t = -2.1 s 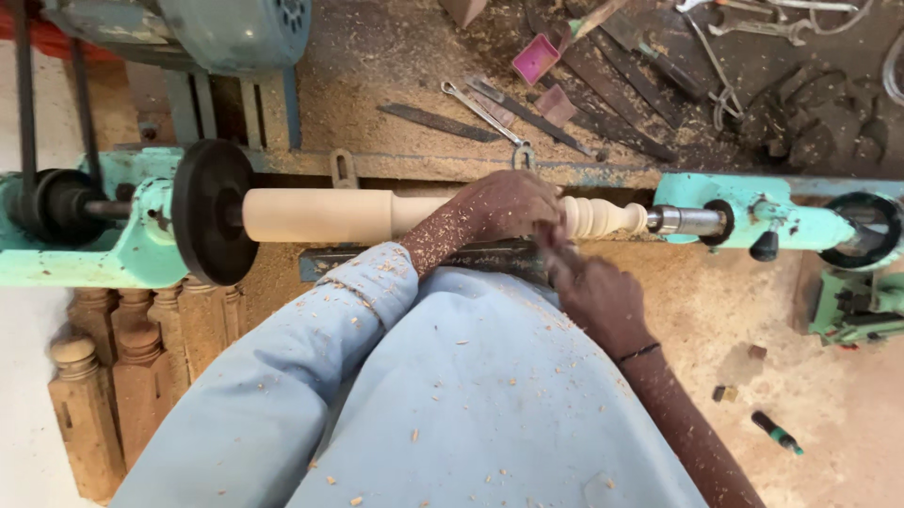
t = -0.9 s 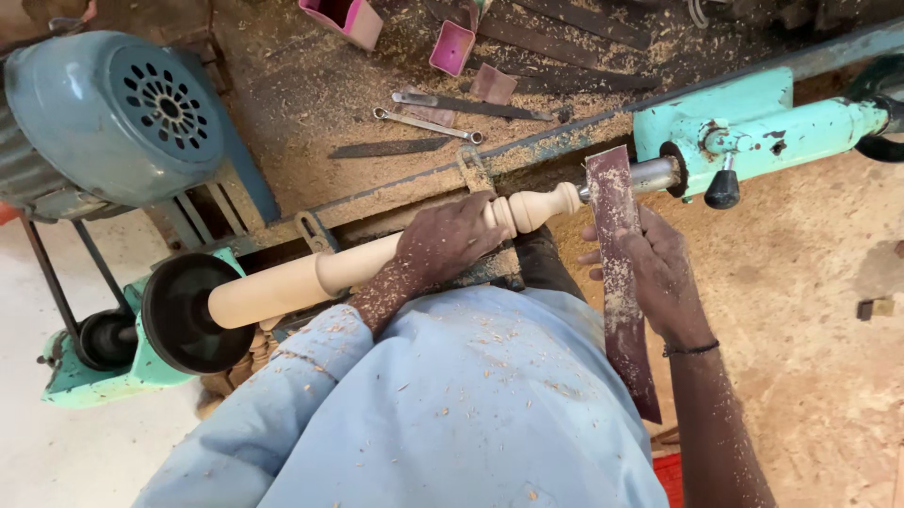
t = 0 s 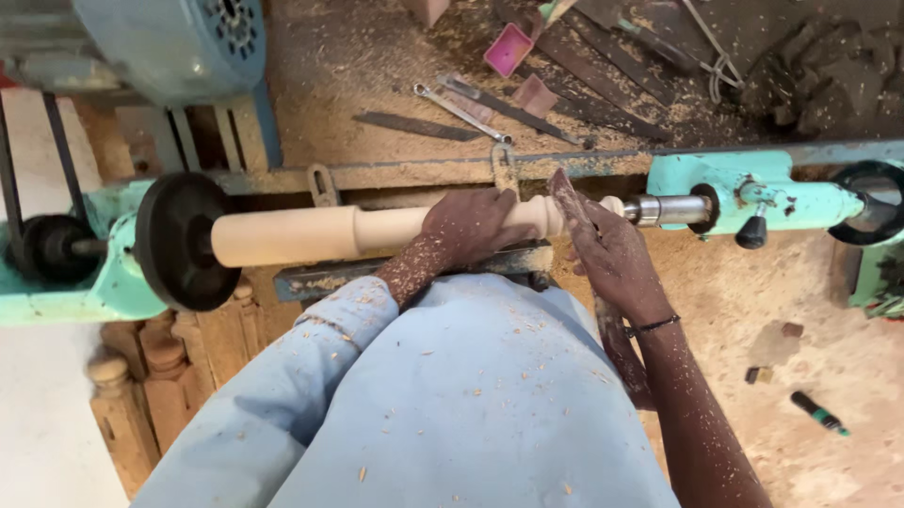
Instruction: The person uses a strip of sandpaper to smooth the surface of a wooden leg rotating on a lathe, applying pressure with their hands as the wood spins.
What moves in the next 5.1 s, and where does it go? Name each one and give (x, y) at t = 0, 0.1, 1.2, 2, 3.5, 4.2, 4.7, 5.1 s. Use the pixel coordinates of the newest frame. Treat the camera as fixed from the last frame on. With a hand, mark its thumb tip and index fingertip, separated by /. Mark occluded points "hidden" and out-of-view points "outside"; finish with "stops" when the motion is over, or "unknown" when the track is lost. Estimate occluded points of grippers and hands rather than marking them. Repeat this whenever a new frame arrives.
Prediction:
long reddish-brown sandpaper strip: (605, 299) (604, 309) (542, 201) (621, 277) (571, 220) (610, 282) (622, 275) (605, 287)
left hand: (531, 234)/(505, 207) (533, 233)/(509, 202) (533, 236)/(502, 202) (531, 240)/(504, 198) (533, 239)/(505, 198) (528, 239)/(502, 199) (544, 208)/(522, 194) (576, 160)/(581, 153)
right hand: (568, 219)/(568, 193) (565, 223)/(565, 194) (549, 234)/(557, 196) (619, 228)/(632, 176) (562, 226)/(562, 210) (586, 201)/(593, 197) (613, 169)/(620, 146) (559, 226)/(586, 179)

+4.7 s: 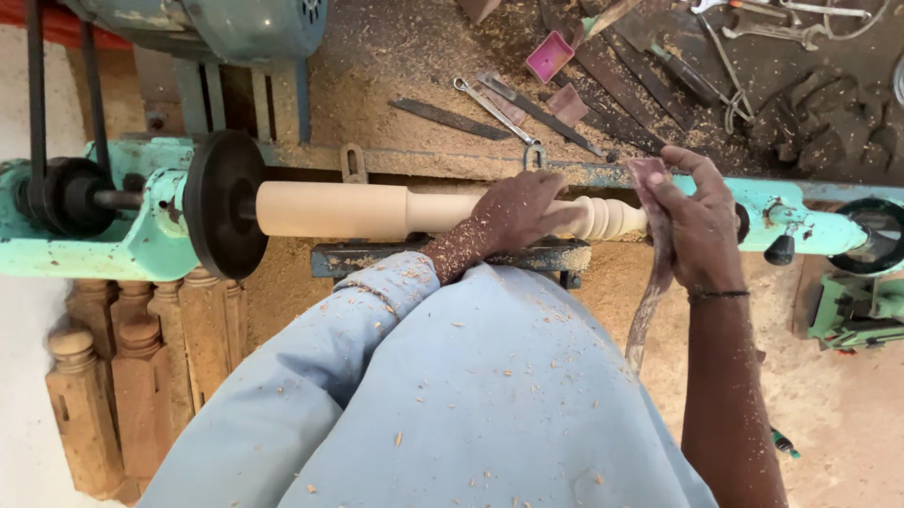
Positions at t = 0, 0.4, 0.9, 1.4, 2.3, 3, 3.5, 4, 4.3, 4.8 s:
long reddish-brown sandpaper strip: (654, 279) (635, 290) (593, 220) (587, 221) (608, 220) (596, 227) (591, 208) (613, 212) (607, 203) (591, 210)
left hand: (582, 211)/(555, 197) (616, 168)/(619, 163) (589, 199)/(586, 197) (585, 203)/(580, 197) (586, 192)/(602, 191) (580, 216)/(589, 203) (569, 215)/(590, 200) (559, 190)/(583, 183) (556, 225)/(544, 194) (562, 232)/(531, 200)
right hand: (657, 179)/(662, 158) (600, 228)/(626, 187) (585, 241)/(600, 195) (580, 252)/(594, 204) (611, 235)/(602, 206) (596, 239)/(595, 207) (585, 241)/(597, 205) (615, 231)/(608, 203) (611, 231)/(600, 193) (592, 245)/(592, 195)

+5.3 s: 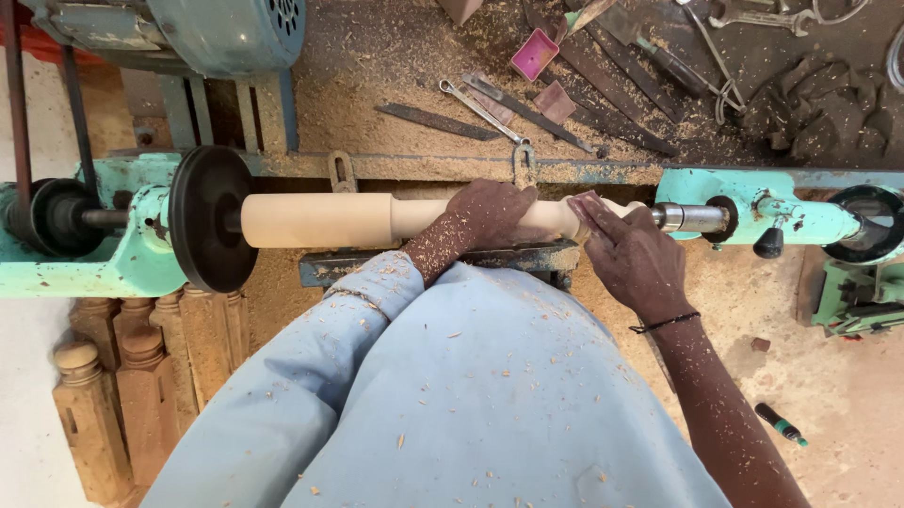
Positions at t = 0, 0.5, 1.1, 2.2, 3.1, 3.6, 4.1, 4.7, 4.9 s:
long reddish-brown sandpaper strip: (585, 212) (627, 294) (619, 293) (651, 355) (623, 293) (627, 295) (627, 327) (643, 311) (651, 314)
left hand: (549, 240)/(520, 208) (551, 239)/(525, 206) (548, 241)/(523, 205) (548, 244)/(511, 205) (547, 244)/(519, 203) (548, 244)/(519, 206) (547, 243)/(512, 205) (553, 236)/(542, 200) (569, 229)/(547, 204)
right hand: (591, 239)/(586, 197) (616, 224)/(598, 201) (601, 214)/(578, 215) (565, 234)/(567, 205) (599, 207)/(577, 206) (595, 214)/(581, 229) (578, 226)/(553, 195) (641, 230)/(633, 189) (656, 229)/(641, 200)

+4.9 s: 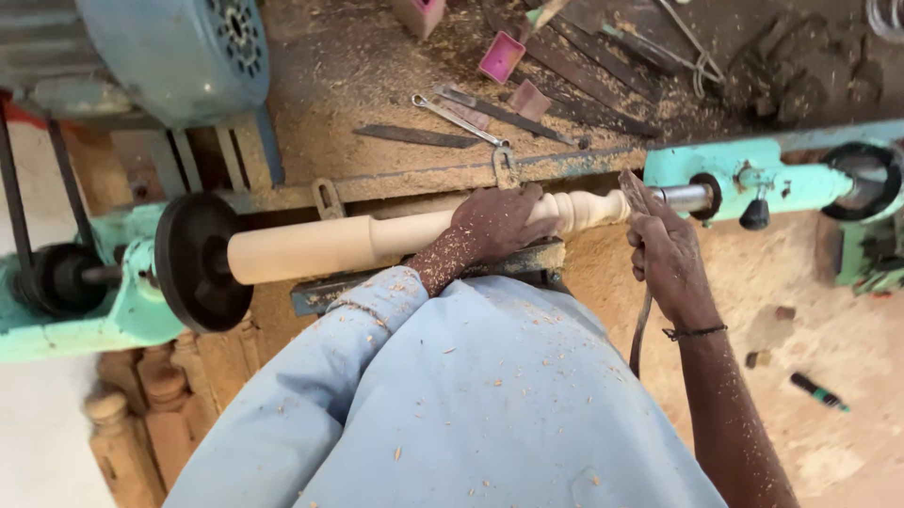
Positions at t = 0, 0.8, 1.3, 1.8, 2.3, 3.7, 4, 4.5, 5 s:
long reddish-brown sandpaper strip: (646, 303) (629, 310) (622, 306) (625, 296) (625, 290) (649, 277) (650, 274) (659, 277) (655, 290)
left hand: (555, 226)/(532, 203) (541, 234)/(518, 212) (539, 230)/(521, 206) (540, 238)/(513, 210) (542, 241)/(519, 199) (539, 239)/(517, 200) (538, 239)/(516, 199) (535, 242)/(511, 202) (534, 244)/(504, 209)
right hand: (639, 217)/(623, 188) (632, 219)/(621, 181) (613, 220)/(597, 191) (596, 208)/(574, 213) (588, 203)/(579, 222) (574, 187)/(585, 218) (569, 189)/(577, 214) (564, 198)/(573, 197) (555, 209)/(557, 193)

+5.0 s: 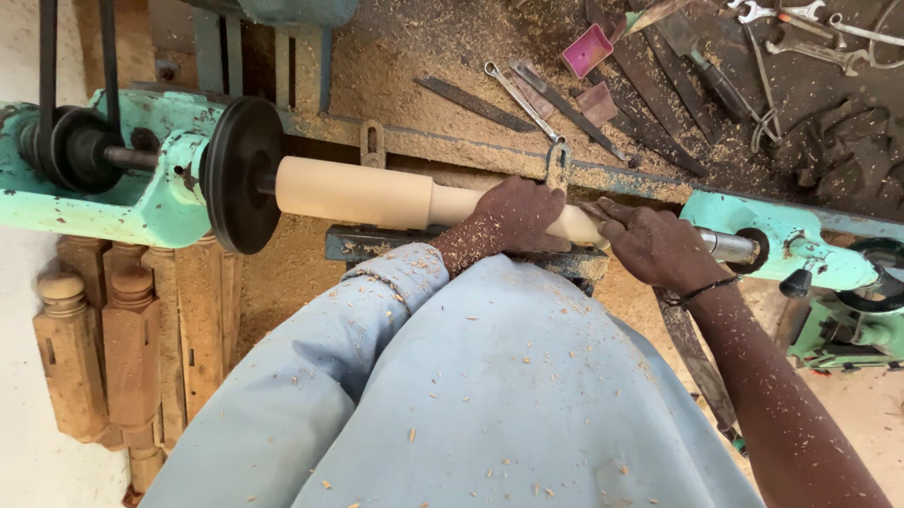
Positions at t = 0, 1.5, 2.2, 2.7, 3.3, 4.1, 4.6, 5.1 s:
long reddish-brown sandpaper strip: (678, 325) (669, 314) (671, 288) (668, 315) (628, 229) (620, 227) (667, 312) (697, 348)
left hand: (566, 252)/(543, 210) (568, 248)/(543, 207) (578, 251)/(564, 208) (593, 249)/(574, 212) (589, 253)/(570, 215) (588, 253)/(564, 218) stops
right hand: (603, 224)/(602, 209) (612, 215)/(611, 219) (677, 200)/(647, 215) (688, 244)/(706, 204) (611, 222)/(634, 203) (616, 222)/(623, 208) (643, 212)/(643, 203) (607, 219)/(616, 209)

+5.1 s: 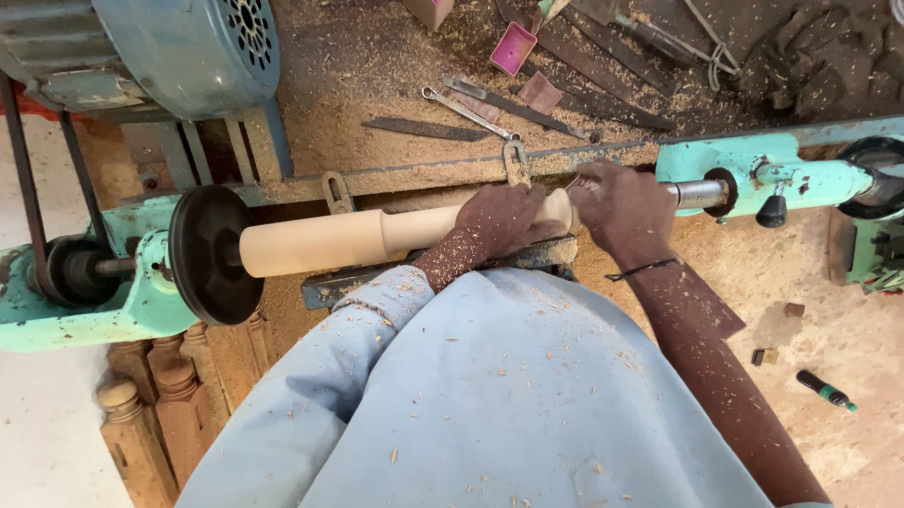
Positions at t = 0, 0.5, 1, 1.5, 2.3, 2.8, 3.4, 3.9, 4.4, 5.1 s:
long reddish-brown sandpaper strip: (699, 299) (716, 293) (655, 257) (751, 305) (643, 293) (652, 296) (658, 290) (640, 268) (639, 286) (623, 293)
right hand: (576, 194)/(584, 181) (577, 186)/(582, 175) (576, 188)/(584, 175) (578, 191)/(585, 178) (600, 194)/(607, 206) (595, 206)/(598, 201) (592, 204)/(601, 210) (632, 187)/(634, 214) (634, 195)/(642, 222) (609, 208)/(612, 185)

